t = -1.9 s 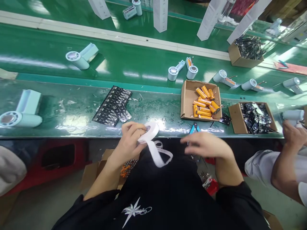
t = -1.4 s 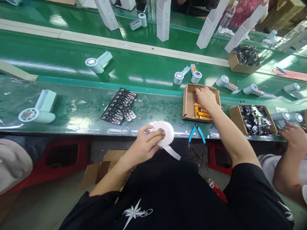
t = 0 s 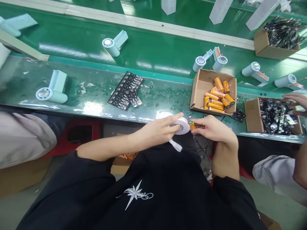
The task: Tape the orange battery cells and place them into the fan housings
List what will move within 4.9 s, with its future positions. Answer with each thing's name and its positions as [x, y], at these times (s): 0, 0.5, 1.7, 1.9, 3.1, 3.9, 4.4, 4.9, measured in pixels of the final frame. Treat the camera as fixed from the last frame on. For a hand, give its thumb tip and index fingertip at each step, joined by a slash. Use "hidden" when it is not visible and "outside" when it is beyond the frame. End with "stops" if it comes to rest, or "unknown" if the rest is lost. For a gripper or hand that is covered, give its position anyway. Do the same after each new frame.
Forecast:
white tape roll: [180, 126] [189, 132] [160, 106] [160, 106] [160, 106] [158, 109] [148, 109] [152, 117]
orange battery cell: [193, 127] [214, 107] [248, 92] [227, 57] [188, 61] [194, 62] [201, 62] [201, 62]
light blue fan housing: [202, 61] [202, 61] [182, 59] [181, 60] [186, 59] [190, 59] [194, 58] [194, 58]
left hand: [167, 127]/[175, 130] [184, 139]/[190, 135] [174, 66]/[176, 66] [174, 65]/[175, 66] [188, 59]/[190, 61] [158, 116]/[157, 111] [147, 119]/[150, 115] [150, 125]/[156, 121]
right hand: [188, 130]/[190, 127] [214, 108]/[215, 100] [238, 102]/[255, 94] [217, 74]/[232, 60] [186, 71]/[188, 69] unknown

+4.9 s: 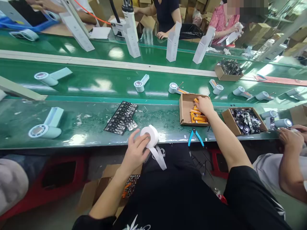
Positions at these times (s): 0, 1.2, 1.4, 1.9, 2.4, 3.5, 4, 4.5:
white tape roll: [149, 137] [160, 139] [161, 136] [167, 159] [159, 131] stops
orange battery cell: [196, 101] [172, 136] [174, 128] [178, 145] [194, 133] [178, 146] [202, 147] [196, 107]
light blue fan housing: [141, 84] [141, 84] [141, 84] [141, 84] [141, 84] [141, 84] [165, 82] [168, 91]
left hand: [147, 146]/[152, 140] [155, 145]/[163, 142] [158, 142]/[165, 138] [167, 165]/[169, 163] [162, 140]/[165, 133] [179, 149]/[181, 140] [173, 91]/[168, 86] [161, 95]/[164, 93]
right hand: [197, 102]/[197, 99] [168, 138]/[168, 130] [170, 129]/[170, 121] [174, 142]/[173, 127] [196, 126]/[198, 124] [178, 150]/[175, 139] [201, 150]/[203, 142] [195, 110]/[196, 102]

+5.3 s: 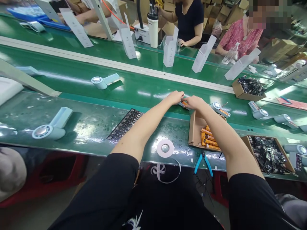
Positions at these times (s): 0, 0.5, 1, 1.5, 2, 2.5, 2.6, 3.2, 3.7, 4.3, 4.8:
white tape roll: [165, 148] [165, 148] [165, 148] [165, 148] [165, 148] [165, 148] [165, 148] [165, 148] [165, 148] [171, 145] [159, 153]
orange battery cell: [185, 103] [193, 105] [195, 104] [197, 104] [199, 103] hidden hidden hidden [212, 109] stops
light blue fan housing: [183, 101] [188, 103] [188, 101] [192, 103] [195, 101] [197, 102] [197, 102] [200, 100] [207, 106] stops
left hand: [181, 97]/[182, 99] [183, 98]/[184, 99] [185, 98]/[186, 99] [189, 99]/[190, 101] [193, 96]/[194, 98] [194, 97]/[195, 99] [195, 97]/[195, 99] [199, 98]/[199, 100] [184, 124]/[187, 119] [168, 156]/[172, 152] [158, 159]/[161, 159]
right hand: [184, 106]/[182, 102] [193, 105]/[190, 102] [187, 108]/[186, 105] [190, 106]/[190, 106] [198, 101]/[196, 101] [195, 103]/[194, 103] [196, 103]/[195, 103] [198, 105]/[197, 105] [223, 137]/[220, 137] [177, 190]/[175, 193] [218, 133]/[213, 128]

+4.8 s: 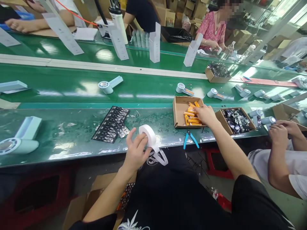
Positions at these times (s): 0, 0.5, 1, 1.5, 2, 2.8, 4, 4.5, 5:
white tape roll: [147, 136] [166, 138] [172, 145] [168, 145] [175, 140] [152, 131] [155, 133] stops
orange battery cell: [193, 107] [182, 117] [177, 131] [178, 138] [190, 131] [214, 129] [154, 77] [154, 84] [156, 86]
light blue fan housing: [109, 85] [109, 85] [109, 85] [109, 85] [109, 85] [109, 85] [148, 84] [150, 85] [152, 84]
left hand: [148, 143]/[150, 141] [162, 146]/[168, 142] [164, 150]/[173, 149] [162, 150]/[167, 151] [169, 146]/[174, 148] [153, 134]/[154, 126] [149, 88]/[150, 88] [154, 85]/[153, 86] [155, 85]/[155, 86]
right hand: [198, 112]/[193, 109] [191, 123]/[189, 120] [185, 137]/[179, 138] [182, 148]/[179, 138] [185, 133]/[186, 124] [210, 134]/[219, 128] [158, 87]/[157, 79] [158, 91]/[157, 88] [154, 90]/[155, 90]

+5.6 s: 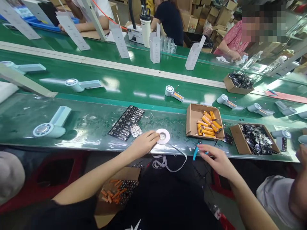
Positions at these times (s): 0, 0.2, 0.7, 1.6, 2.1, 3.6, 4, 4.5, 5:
white tape roll: [163, 136] [163, 132] [146, 124] [177, 153] [175, 156] [169, 139] stops
orange battery cell: hidden hidden [203, 125] [192, 144] [187, 152] [180, 155] [174, 165] [189, 156] [215, 136]
light blue fan housing: [82, 85] [82, 85] [82, 85] [82, 85] [82, 85] [82, 85] [82, 85] [115, 87] [147, 87]
left hand: [155, 143]/[161, 140] [161, 141]/[164, 138] [144, 134]/[150, 126] [171, 158]/[177, 156] [170, 158]/[172, 159] [175, 150]/[175, 149] [180, 160]/[185, 163] [133, 91]/[129, 90] [150, 87]/[143, 90]
right hand: [200, 154]/[196, 151] [176, 144]/[175, 134] [196, 133]/[192, 133] [190, 149]/[195, 146] [185, 161]/[189, 155] [180, 163]/[180, 149] [171, 172]/[171, 167] [189, 157]/[190, 149] [216, 135]/[216, 132]

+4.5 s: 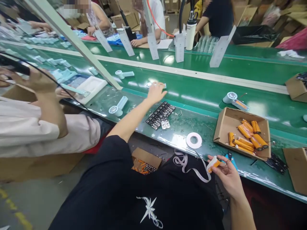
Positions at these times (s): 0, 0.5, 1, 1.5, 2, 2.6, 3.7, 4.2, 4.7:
orange battery cell: [213, 165] [256, 146] [222, 87] [220, 94] [221, 99] hidden [237, 105] stops
light blue fan housing: [157, 86] [182, 86] [211, 96] [214, 97] [216, 98] [221, 100] [233, 100] stops
left hand: [169, 90]/[166, 89] [184, 88]/[178, 90] [205, 100]/[206, 101] [213, 95]/[214, 95] [217, 95]/[217, 95] [220, 95]/[221, 95] [193, 142]/[197, 138] [189, 148]/[192, 146] [186, 149]/[189, 147]
right hand: [213, 166]/[215, 158] [257, 152]/[256, 149] [218, 89]/[219, 84] [218, 97]/[217, 92] [219, 103]/[217, 97] [220, 101]/[220, 101] [248, 141]/[239, 138] [206, 161]/[205, 147] [193, 192]/[194, 199]

